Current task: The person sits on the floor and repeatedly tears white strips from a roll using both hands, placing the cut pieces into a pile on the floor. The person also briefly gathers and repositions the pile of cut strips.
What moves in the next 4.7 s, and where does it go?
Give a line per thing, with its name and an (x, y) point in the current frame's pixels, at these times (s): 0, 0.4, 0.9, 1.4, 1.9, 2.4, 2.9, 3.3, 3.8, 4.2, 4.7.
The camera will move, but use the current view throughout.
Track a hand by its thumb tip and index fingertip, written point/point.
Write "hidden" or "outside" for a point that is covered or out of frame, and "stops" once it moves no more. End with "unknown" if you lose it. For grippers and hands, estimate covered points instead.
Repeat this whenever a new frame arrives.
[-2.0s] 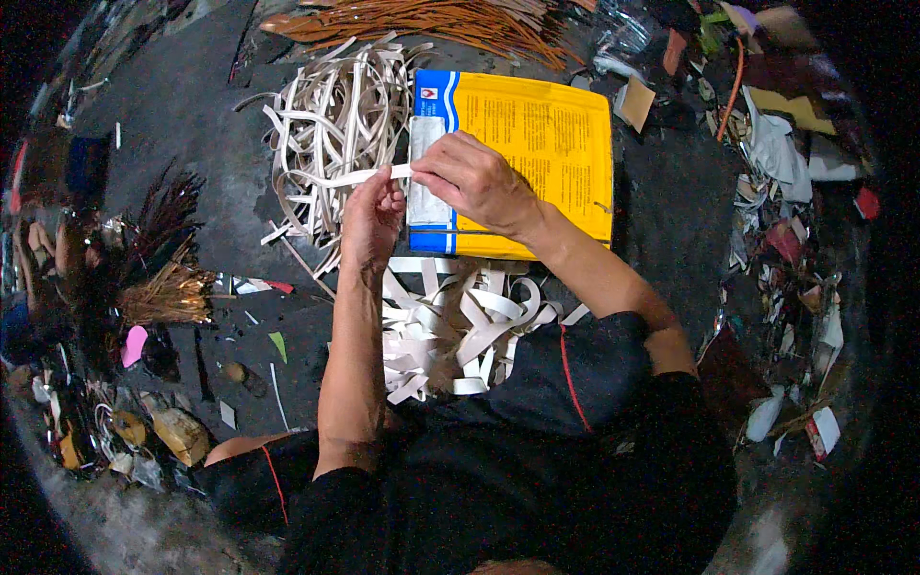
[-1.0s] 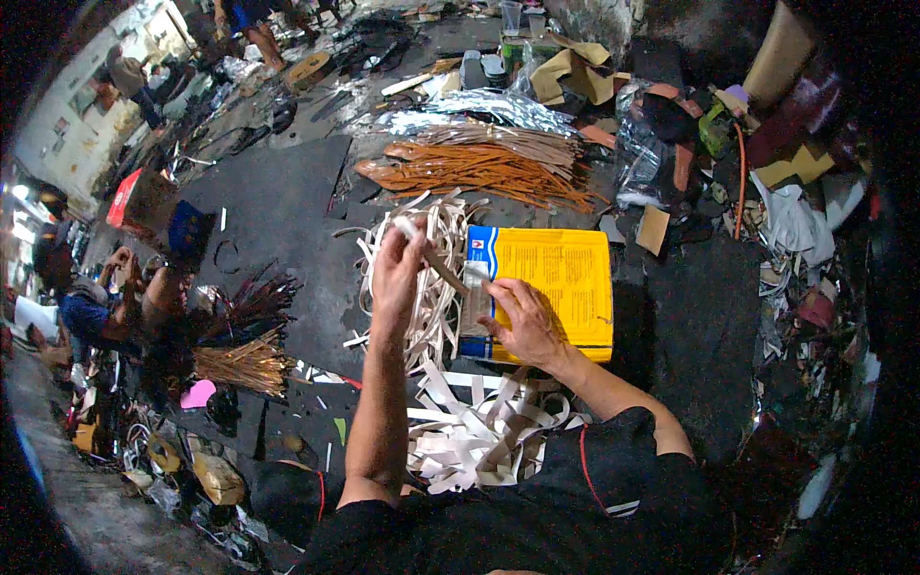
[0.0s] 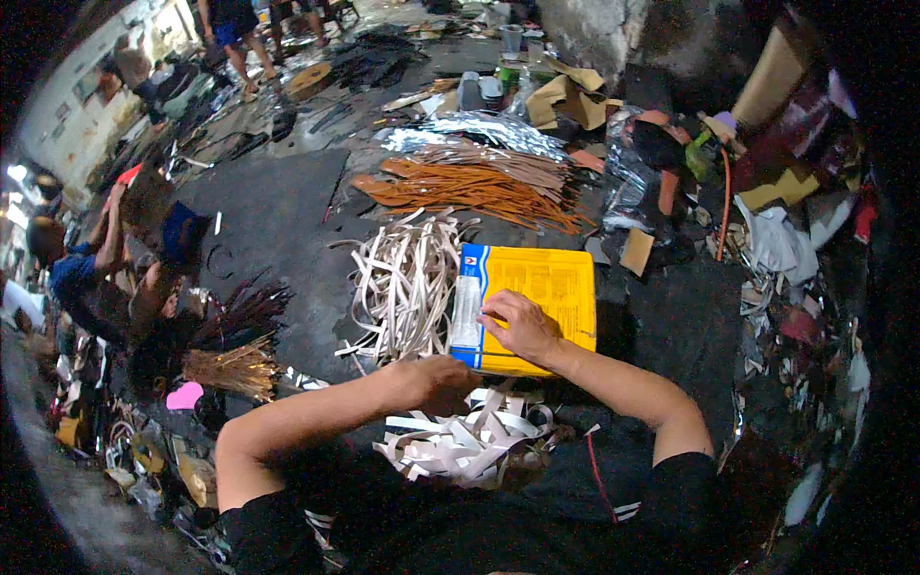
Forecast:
white strip: hidden hidden hidden hidden hidden hidden hidden hidden hidden (530, 403) (560, 355)
left hand: (467, 405)/(475, 389) (469, 437)/(484, 421) (546, 478)/(563, 447) (570, 478)/(594, 446) (518, 490)/(539, 464) (518, 492)/(536, 472) (533, 428)/(544, 416) (474, 250)/(474, 238) (496, 312)/(499, 307) (535, 355)/(535, 391) (527, 362)/(526, 370)
right hand: (484, 323)/(491, 314) (489, 323)/(496, 314) (491, 321)/(496, 314) (488, 321)/(494, 314) (488, 321)/(494, 314) (489, 321)/(495, 314) (474, 323)/(479, 313) (528, 423)/(518, 412) (508, 416)/(509, 406) (562, 405)/(561, 392) (593, 346)/(590, 338)

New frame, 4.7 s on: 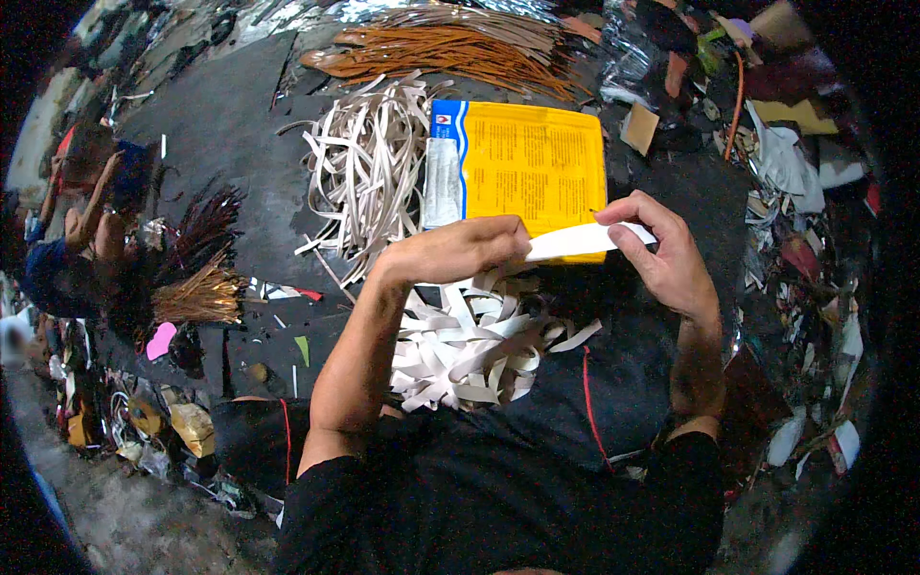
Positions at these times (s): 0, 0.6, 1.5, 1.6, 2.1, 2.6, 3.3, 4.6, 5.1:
white strip: (568, 241) (549, 205) (556, 201) (556, 201) (553, 201) (551, 202) (554, 204) (549, 204) (430, 189)
left hand: (524, 250)/(521, 259) (421, 193)/(415, 200) (424, 185)/(424, 190) (424, 184)/(423, 190) (416, 189)/(423, 195) (421, 185)/(426, 191) (413, 185)/(418, 191) (390, 193)/(392, 201) (407, 188)/(414, 197)
right hand: (614, 232)/(608, 221) (672, 224)/(672, 217) (456, 187)/(446, 177) (459, 190)/(444, 179) (442, 200)/(445, 187) stops

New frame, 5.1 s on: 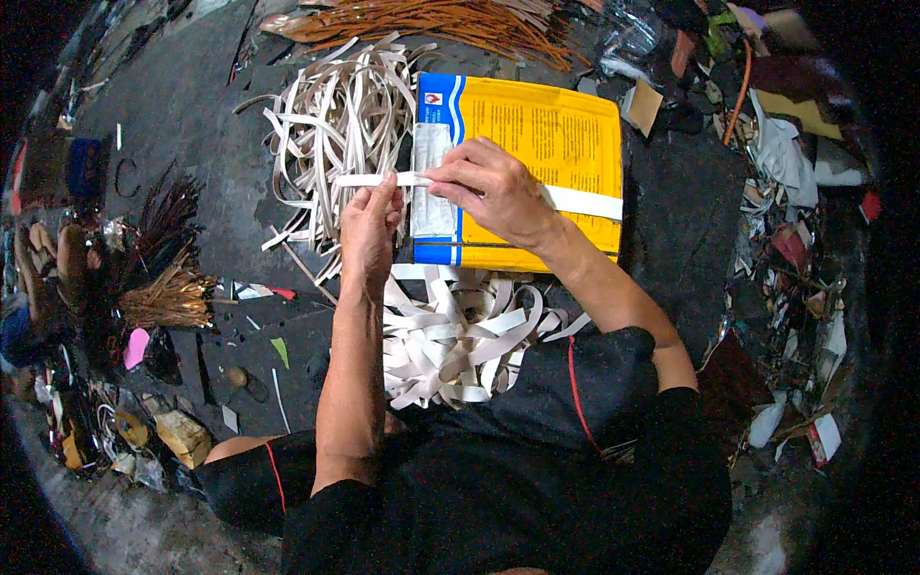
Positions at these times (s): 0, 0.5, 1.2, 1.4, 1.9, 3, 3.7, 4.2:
white strip: (417, 178) (399, 178) (387, 178) (373, 178) (355, 177) (346, 177) (367, 169) (357, 124)
left hand: (389, 176)/(396, 186) (345, 176)/(367, 181) (375, 175)/(379, 184) (365, 175)/(369, 185) (348, 175)/(352, 187) (397, 162)/(409, 173) (408, 166)/(407, 170) (321, 77)/(325, 71)
right hand: (440, 192)/(437, 177) (441, 192)/(440, 179) (445, 191)/(441, 179) (446, 192)/(449, 183) (440, 181)/(439, 176) (441, 182)/(436, 170) (450, 198)/(440, 172) (440, 313)/(441, 310)

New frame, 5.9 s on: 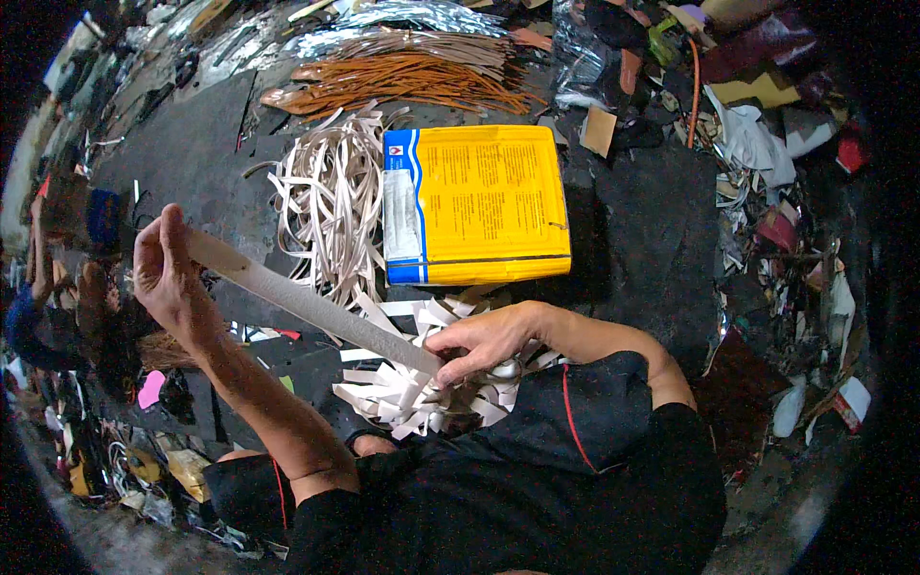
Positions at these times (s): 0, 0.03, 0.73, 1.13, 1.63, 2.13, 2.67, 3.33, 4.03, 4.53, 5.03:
white strip: (309, 305) (308, 304) (505, 202) (531, 207) (518, 209) (512, 210) (507, 210) (511, 212) (504, 212) (384, 216) (359, 219)
left hand: (165, 213)/(179, 216) (159, 218)/(172, 221) (356, 196)/(361, 197) (382, 202)/(383, 206) (380, 209)/(382, 212) (380, 202)/(384, 212) (382, 210)/(384, 210) (370, 211)/(377, 222) (374, 208)/(381, 217) (334, 225)/(341, 231) (370, 212)/(376, 222)
right hand: (441, 380)/(434, 370) (442, 376)/(436, 369) (636, 197)/(642, 199) (415, 206)/(412, 190) (410, 207)/(399, 197) (407, 221)/(400, 207) stops

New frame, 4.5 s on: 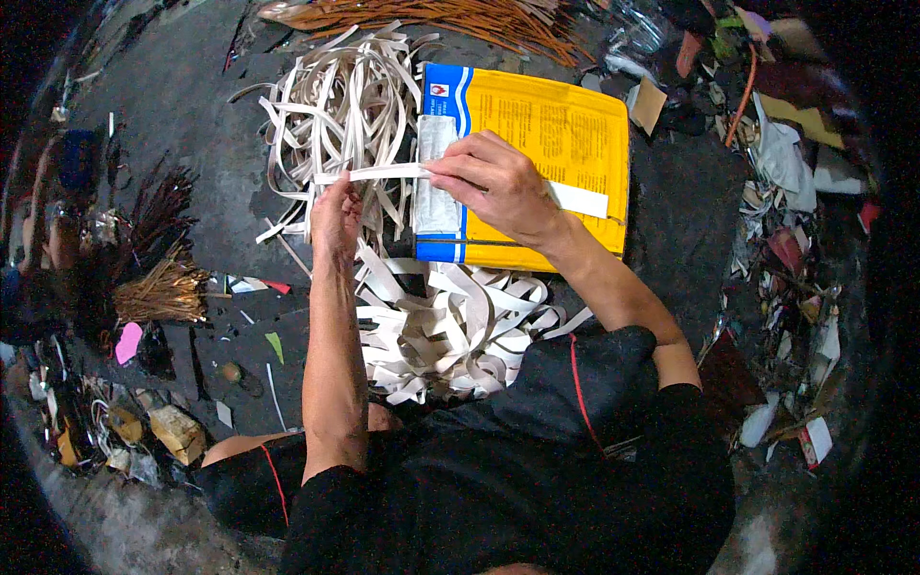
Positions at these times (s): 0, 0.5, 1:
white strip: (410, 171) (381, 175) (365, 177)
left hand: (342, 172)/(350, 180) (393, 166)/(399, 178) (403, 164)/(417, 177)

